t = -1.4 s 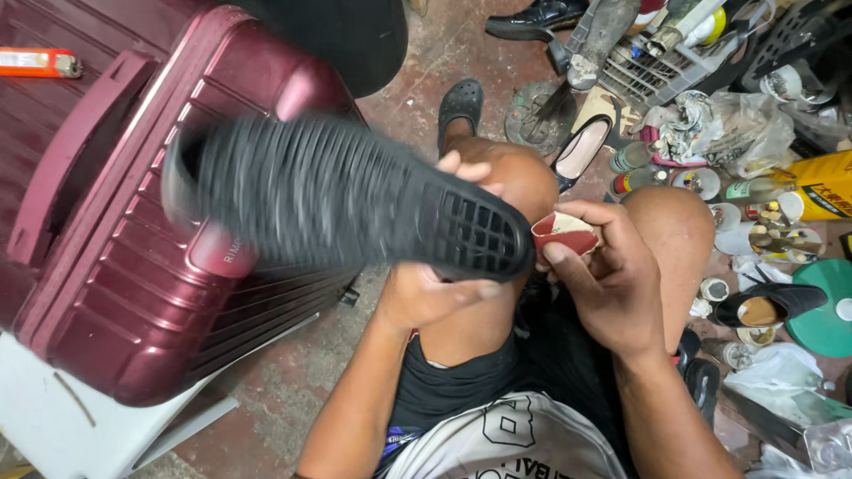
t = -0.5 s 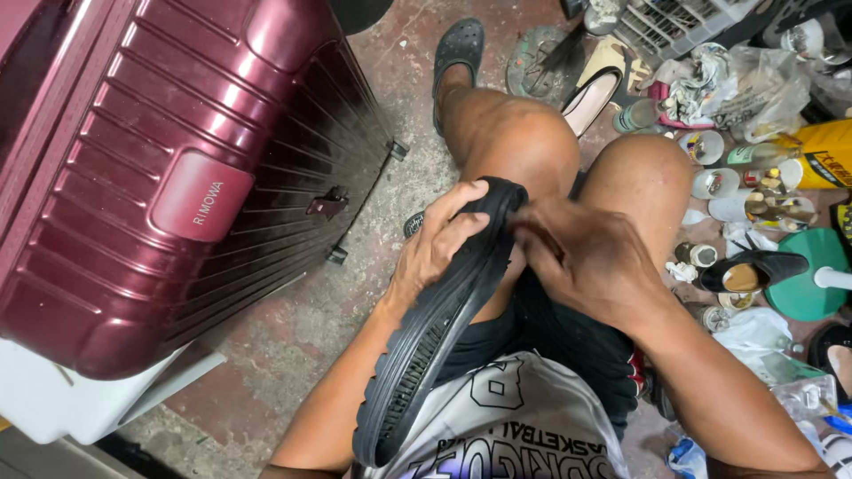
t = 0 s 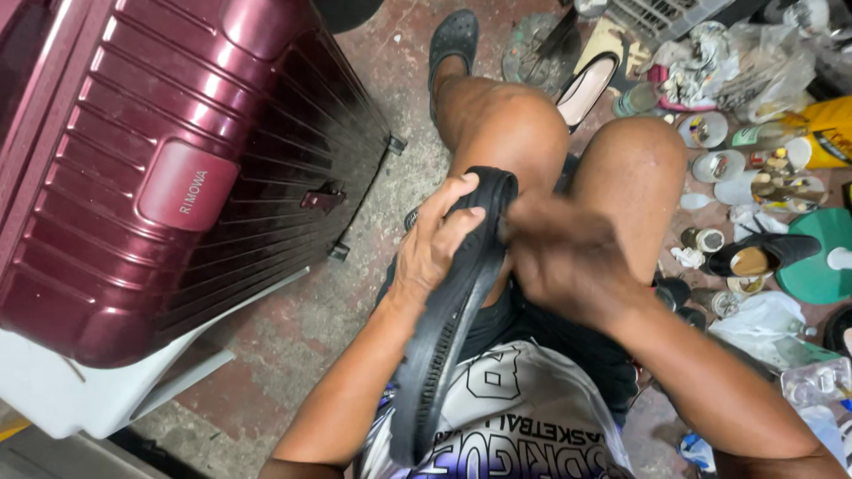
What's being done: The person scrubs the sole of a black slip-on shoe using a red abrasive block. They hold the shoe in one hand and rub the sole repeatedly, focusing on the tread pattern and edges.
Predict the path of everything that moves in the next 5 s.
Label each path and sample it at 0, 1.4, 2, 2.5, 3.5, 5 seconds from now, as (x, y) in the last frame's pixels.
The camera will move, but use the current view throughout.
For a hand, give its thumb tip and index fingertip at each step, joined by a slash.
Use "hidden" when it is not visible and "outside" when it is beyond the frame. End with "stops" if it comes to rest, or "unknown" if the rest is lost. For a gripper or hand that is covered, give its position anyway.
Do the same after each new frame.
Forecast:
black rubber shoe sole: (450, 306) (458, 268) (459, 264) (460, 281) (417, 296) (423, 336)
folded red sandpaper: hidden (514, 216) (492, 184) (494, 226) (458, 307) (481, 285)
left hand: (477, 229)/(473, 215) (429, 184)/(440, 135) (437, 179)/(441, 135) (436, 183)/(443, 142) (370, 211)/(374, 163) (382, 273)/(380, 209)
right hand: (516, 239)/(510, 222) (495, 217)/(505, 207) (480, 184)/(494, 176) (472, 205)/(493, 204) (446, 300)/(455, 288) (469, 291)/(470, 275)

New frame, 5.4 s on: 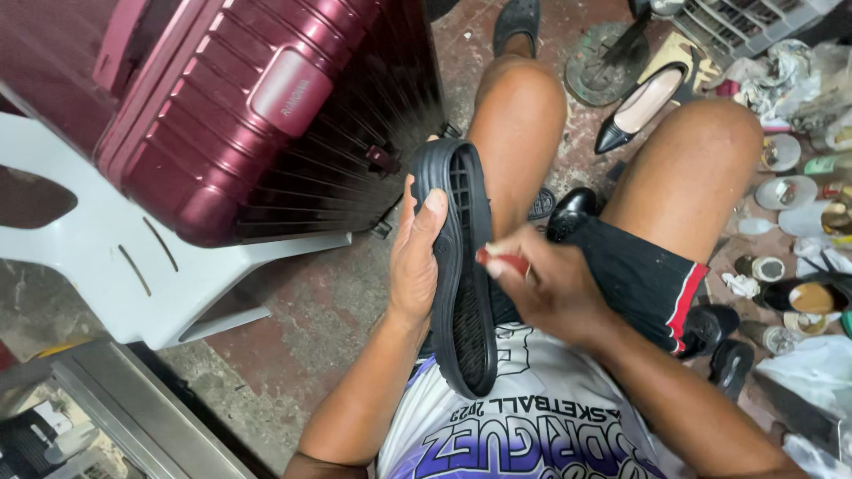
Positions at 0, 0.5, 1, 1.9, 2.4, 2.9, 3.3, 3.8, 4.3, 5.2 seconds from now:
black rubber shoe sole: (462, 266) (454, 272) (464, 246) (493, 187) (491, 152) (490, 143) (490, 140) (483, 131) (492, 121) (489, 112)
folded red sandpaper: (505, 263) (504, 286) (504, 220) (527, 243) (579, 175) (501, 188) hidden hidden hidden (498, 180)
left hand: (437, 193)/(444, 154) (425, 212)/(455, 199) (441, 245)/(455, 204) (471, 179)/(478, 141) (472, 143)/(481, 103) (465, 119)/(475, 96) (461, 118)/(472, 91) (450, 105)/(475, 69) (456, 100)/(477, 53) (453, 91)/(473, 40)
right hand: (492, 264)/(494, 248) (493, 291)/(499, 276) (495, 228)/(502, 208) (516, 230)/(523, 208) (563, 182)/(568, 170) (500, 184)/(513, 178) (501, 187)/(499, 178) (507, 183)/(498, 171) (505, 214)/(500, 198) (508, 188)/(500, 177)

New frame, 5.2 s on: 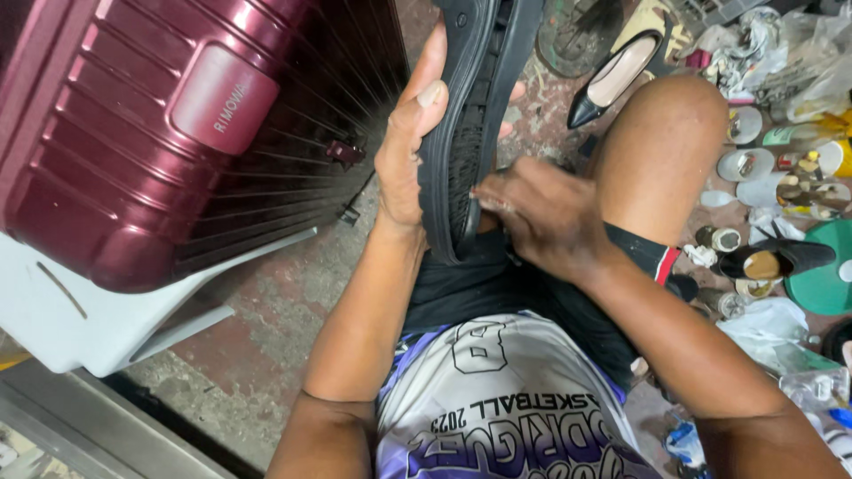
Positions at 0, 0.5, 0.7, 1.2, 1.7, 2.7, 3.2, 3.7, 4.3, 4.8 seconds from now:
black rubber shoe sole: (470, 117) (462, 112) (466, 98) (455, 61) (486, 69) (490, 61) (459, 76) (423, 102) (394, 118) (372, 238)
folded red sandpaper: (479, 196) (505, 236) (523, 202) (583, 162) (529, 189) (512, 194) (520, 202) (514, 186) (587, 150) (552, 156)
left hand: (427, 94)/(451, 21) (414, 91)/(442, 22) (411, 105)/(425, 11) (395, 131)/(490, 76) (441, 172)/(511, 89) (442, 131)/(498, 77) (463, 199)/(493, 99) (466, 210)/(488, 131) (447, 278)/(467, 74) (513, 150)/(437, 74)
right hand: (491, 206)/(481, 193) (493, 234)/(489, 222) (522, 204)/(514, 195) (553, 165)/(553, 154) (524, 190)/(521, 176) (518, 193)/(506, 177) (511, 208)/(506, 195) (513, 192)/(514, 179) (568, 167)/(554, 161) (544, 171)/(533, 163)

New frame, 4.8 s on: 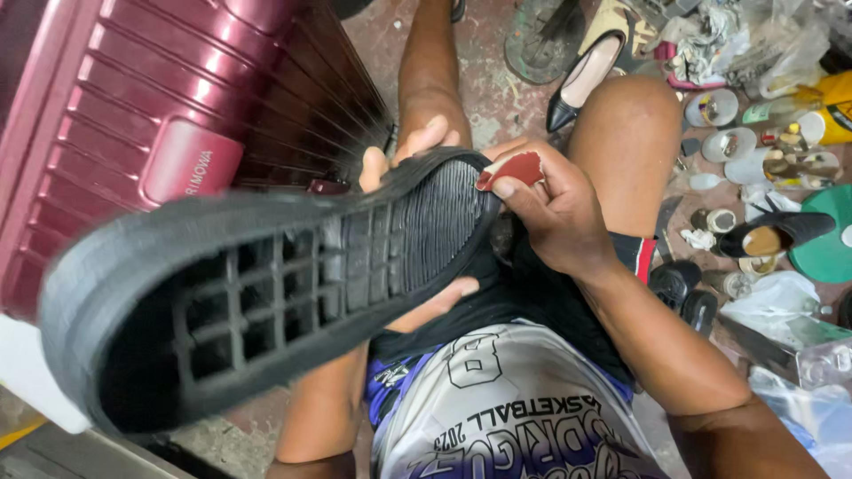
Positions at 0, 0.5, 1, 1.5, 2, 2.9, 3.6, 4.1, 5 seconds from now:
black rubber shoe sole: (326, 273) (423, 320) (427, 318) (437, 316) (323, 210) outside outside outside outside
folded red sandpaper: (513, 170) (514, 186) (493, 200) (508, 218) (585, 170) outside outside outside outside
left hand: (441, 180)/(382, 107) (469, 241)/(433, 184) (455, 223)/(428, 189) (434, 228)/(438, 194) (458, 280)/(389, 130) (541, 33)/outside outside outside outside
right hand: (505, 186)/(496, 178) (504, 188)/(496, 174) (487, 200)/(482, 189) (491, 224)/(482, 216) (581, 184)/(572, 164) outside outside outside outside

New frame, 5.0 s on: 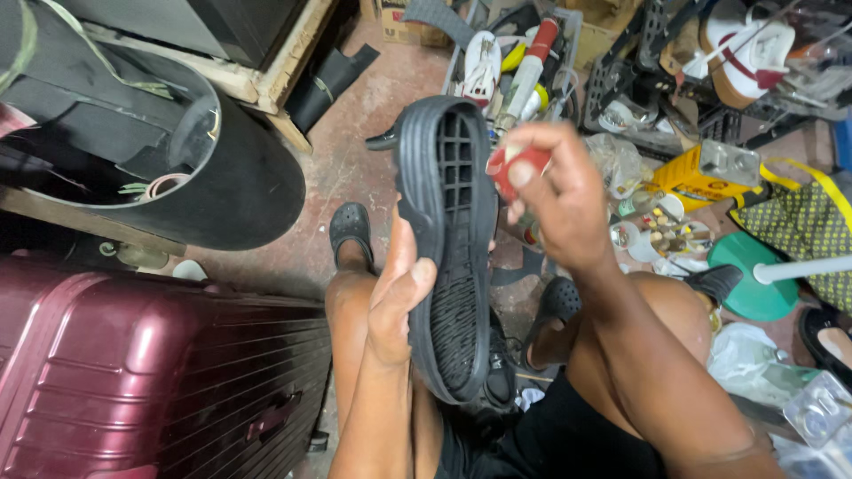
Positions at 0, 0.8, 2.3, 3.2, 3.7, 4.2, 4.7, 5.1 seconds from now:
black rubber shoe sole: (449, 246) (449, 244) (420, 269) (415, 264) (413, 264) (423, 269) (414, 262) (401, 266)
folded red sandpaper: (516, 169) (511, 153) (462, 198) (461, 220) (469, 220) (471, 200) (471, 222) (461, 225)
left hand: (423, 271)/(426, 175) (437, 273)/(425, 163) (394, 220)/(397, 176) (383, 222)/(400, 184) (373, 210)/(417, 189) (378, 207)/(428, 193) (370, 202)/(403, 192) (350, 207)/(404, 199)
right hand: (516, 169)/(512, 141) (506, 160)/(506, 132) (454, 196)/(450, 184) (449, 209)/(447, 196) (463, 209)/(455, 197) (461, 201)/(456, 196) (452, 206)/(446, 201) (447, 214)/(442, 211)

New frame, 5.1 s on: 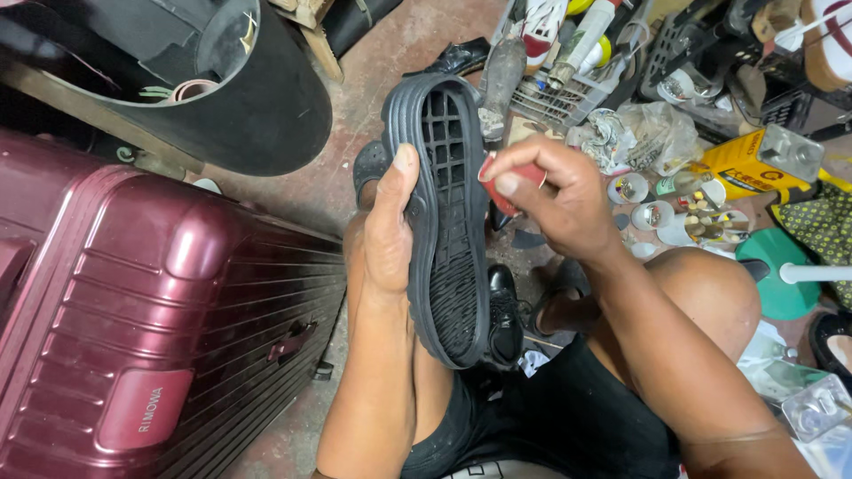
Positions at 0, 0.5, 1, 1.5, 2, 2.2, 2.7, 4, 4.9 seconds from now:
black rubber shoe sole: (445, 220) (444, 225) (442, 232) (452, 221) (465, 223) (466, 225) (454, 221) (469, 222) (458, 225)
folded red sandpaper: (511, 184) (510, 144) (508, 166) (506, 177) (514, 155) (509, 171) (553, 157) (531, 176) hidden
left hand: (400, 146)/(456, 146) (392, 151)/(460, 154) (377, 156)/(455, 146) (413, 162)/(476, 157) (442, 166)/(455, 129) (436, 166)/(451, 134) (430, 160)/(442, 119) (446, 166)/(460, 134) (421, 154)/(453, 139)
right hand: (500, 170)/(491, 165) (509, 149)/(500, 141) (504, 163)/(495, 156) (503, 161)/(497, 140) (504, 145)/(504, 135) (503, 153)/(500, 145) (531, 145)/(543, 168) (498, 153)/(507, 155) (495, 167)/(499, 165)

